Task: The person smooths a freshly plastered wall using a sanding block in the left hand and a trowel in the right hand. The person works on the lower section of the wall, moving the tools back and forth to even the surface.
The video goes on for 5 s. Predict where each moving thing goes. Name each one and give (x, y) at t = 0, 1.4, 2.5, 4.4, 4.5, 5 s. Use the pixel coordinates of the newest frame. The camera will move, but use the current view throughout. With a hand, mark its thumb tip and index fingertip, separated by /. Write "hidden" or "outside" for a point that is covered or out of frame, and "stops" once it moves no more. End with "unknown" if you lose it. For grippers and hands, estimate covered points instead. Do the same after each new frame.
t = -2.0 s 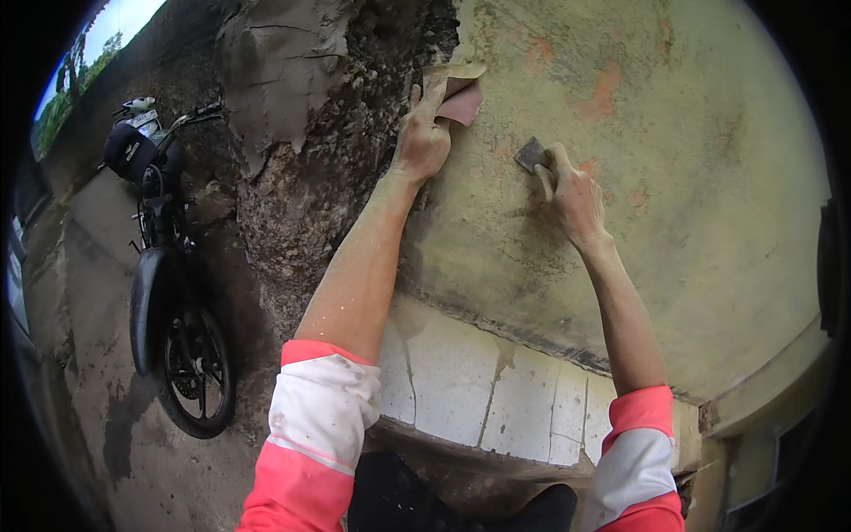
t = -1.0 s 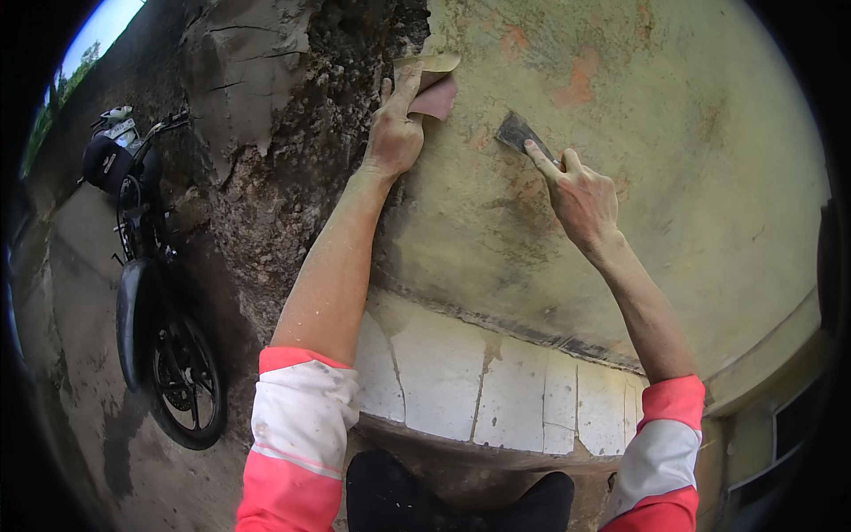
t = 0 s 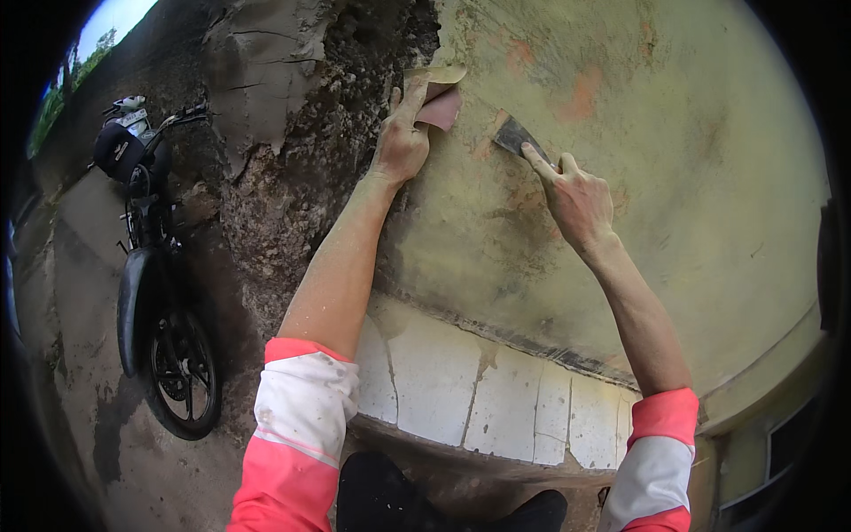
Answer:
metal putty knife: (516, 138) (534, 138) (542, 122) (434, 172) (501, 227) (493, 236)
left hand: (415, 115)/(419, 74) (412, 117)/(417, 81) (408, 116)/(422, 77) (420, 115)/(422, 73) (418, 115)/(437, 71) (411, 121)/(431, 78)
right hand: (558, 181)/(526, 146) (555, 173)/(551, 141) (565, 160)/(562, 130) (470, 192)/(444, 170) (519, 244)/(500, 221) (517, 259)/(495, 237)

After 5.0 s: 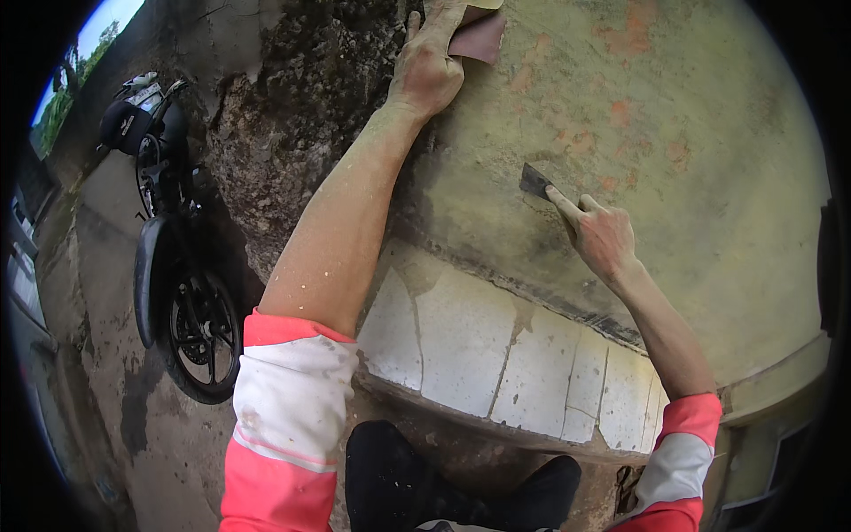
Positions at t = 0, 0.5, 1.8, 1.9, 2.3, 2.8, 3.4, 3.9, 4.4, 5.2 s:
metal putty knife: (537, 182) (488, 172) (561, 117) (572, 142) (595, 119) (650, 143) (675, 161) (684, 186) (724, 166) (750, 74)
pink and tan sandpaper piece: (479, 36) (469, 33) (430, 33) (426, 34) (432, 42) (442, 46) (450, 49) hidden hidden (452, 51)
pink and tan sandpaper piece: (476, 7) outside outside (426, 0) (428, 10) (438, 14) (446, 14) hidden hidden (447, 18)
left hand: (439, 50)/(459, 3) (436, 46)/outside (401, 50)/(414, 7) (393, 51)/(406, 9) (399, 59)/(416, 11) (410, 65)/(432, 14) (416, 63)/(443, 9) unknown
right hand: (564, 210)/(539, 184) (531, 211)/(508, 182) (581, 177)/(577, 147) (586, 194)/(584, 166) (605, 170)/(607, 145) (649, 189)/(656, 166) (672, 203)/(681, 182) (681, 215)/(688, 191) (720, 185)/(724, 166) (752, 113)/(751, 92)

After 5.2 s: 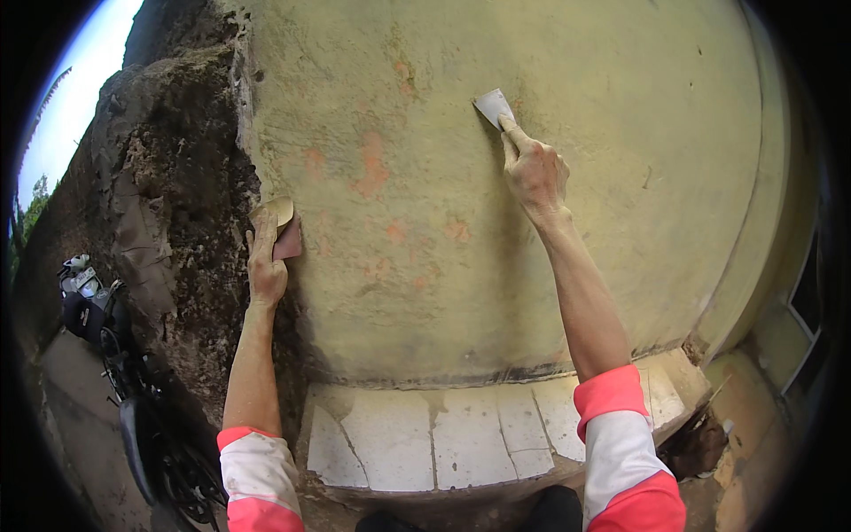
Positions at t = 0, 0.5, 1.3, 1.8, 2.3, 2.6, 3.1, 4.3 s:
metal putty knife: (496, 110) (498, 127) (463, 81) (442, 93) (435, 96) (402, 60) (453, 95) (528, 107)
right hand: (511, 143)/(506, 124) (508, 145)/(504, 128) (480, 113)/(476, 97) (456, 112)/(448, 97) (456, 120)/(447, 102) (417, 80)/(416, 69) (461, 113)/(459, 99) (532, 141)/(532, 116)

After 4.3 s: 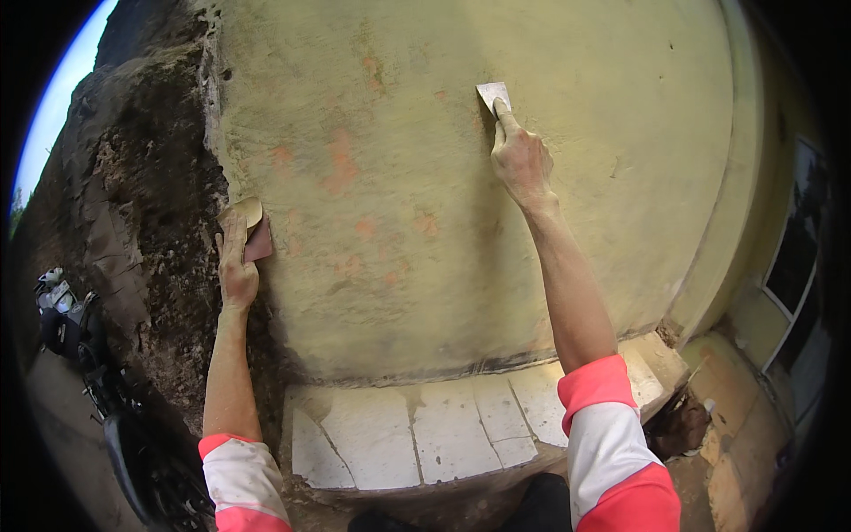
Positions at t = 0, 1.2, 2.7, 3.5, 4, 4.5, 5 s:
metal putty knife: (495, 100) (528, 170) outside (482, 93) (490, 144) (432, 106) (436, 164)
pink and tan sandpaper piece: hidden (258, 238) (278, 266) (384, 135) (480, 180) (467, 164) (356, 311)
pink and tan sandpaper piece: hidden (246, 213) hidden (434, 137) (519, 179) (479, 144) (438, 188)
right hand: (499, 133)/(499, 109) (537, 184)/(537, 163) outside (466, 107)/(457, 126) (482, 181)/(500, 187) (451, 141)/(442, 148) (450, 199)/(445, 203)

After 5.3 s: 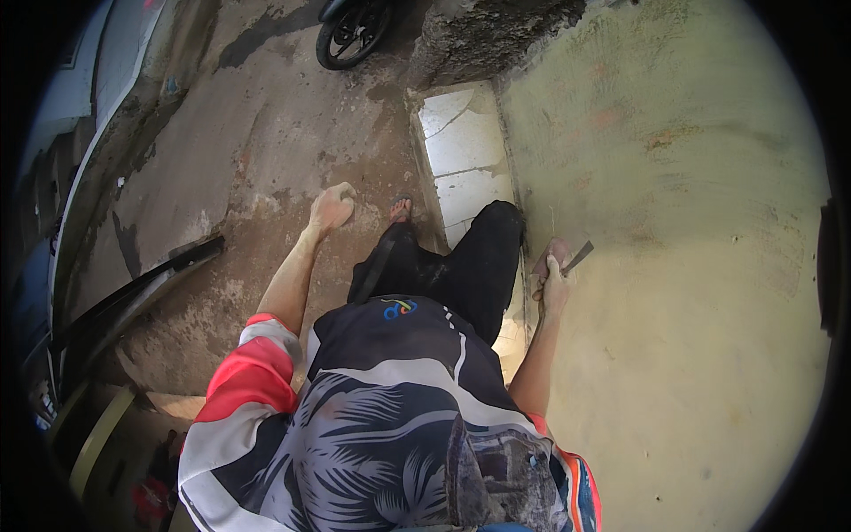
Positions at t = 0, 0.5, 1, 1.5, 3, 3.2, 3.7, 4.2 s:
metal putty knife: (576, 259) hidden hidden hidden (526, 325) (510, 338) (620, 292) (584, 236)
pink and tan sandpaper piece: (346, 194) hidden hidden hidden hidden hidden (608, 115) (648, 141)
pink and tan sandpaper piece: (552, 257) hidden hidden hidden hidden hidden (590, 280) (570, 229)
left hand: (347, 208)/(354, 198) (349, 345)/(355, 335) (346, 332)/(355, 322) (342, 340)/(350, 333) (397, 297)/(400, 297) (395, 283)/(393, 286) (606, 102)/(600, 91) (641, 158)/(645, 136)
right hand: (548, 259)/(552, 262) (510, 363)/(517, 353) (507, 362)/(513, 357) (503, 357)/(507, 355) (497, 331)/(501, 350) (489, 347)/(499, 363) (583, 274)/(584, 275) (563, 227)/(563, 227)

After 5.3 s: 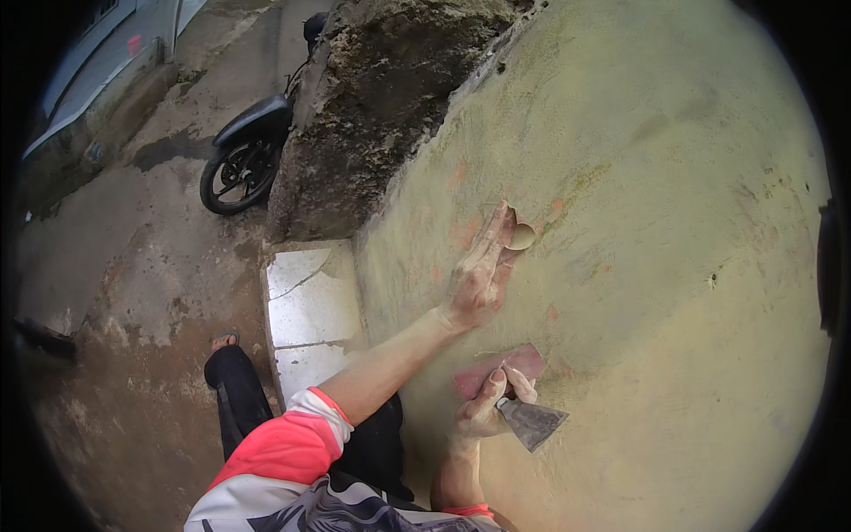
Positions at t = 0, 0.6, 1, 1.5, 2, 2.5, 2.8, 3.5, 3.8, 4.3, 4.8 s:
metal putty knife: (529, 420) (551, 351) (554, 16) (545, 261) (521, 199) (526, 116) (559, 41) (468, 159) (524, 69) (490, 134) (505, 229)
pink and tan sandpaper piece: (515, 235) (515, 253) (514, 208) (489, 222) (490, 238) (495, 248) (489, 253) (489, 257) (487, 259) (482, 267) (473, 180)
pink and tan sandpaper piece: (500, 371) (509, 329) (533, 266) (560, 171) (546, 122) (571, 65) (606, 14) (505, 102) (572, 31) (532, 85) (517, 159)
left hand: (510, 249)/(502, 201) (511, 235)/(500, 191) (515, 230)/(504, 188) (491, 242)/(486, 205) (489, 260)/(483, 226) (492, 271)/(489, 233) (485, 276)/(483, 239) (484, 281)/(481, 241) (479, 280)/(478, 242) (478, 288)/(475, 249) (477, 198)/(467, 168)
right hand: (496, 374)/(502, 374) (516, 313)/(521, 308) (590, 53)/(593, 20) (568, 183)/(555, 171) (550, 141)/(536, 124) (560, 82)/(555, 64) (592, 33)/(588, 25) (500, 122)/(500, 107) (559, 52)/(558, 38) (529, 111)/(532, 103) (528, 178)/(526, 171)

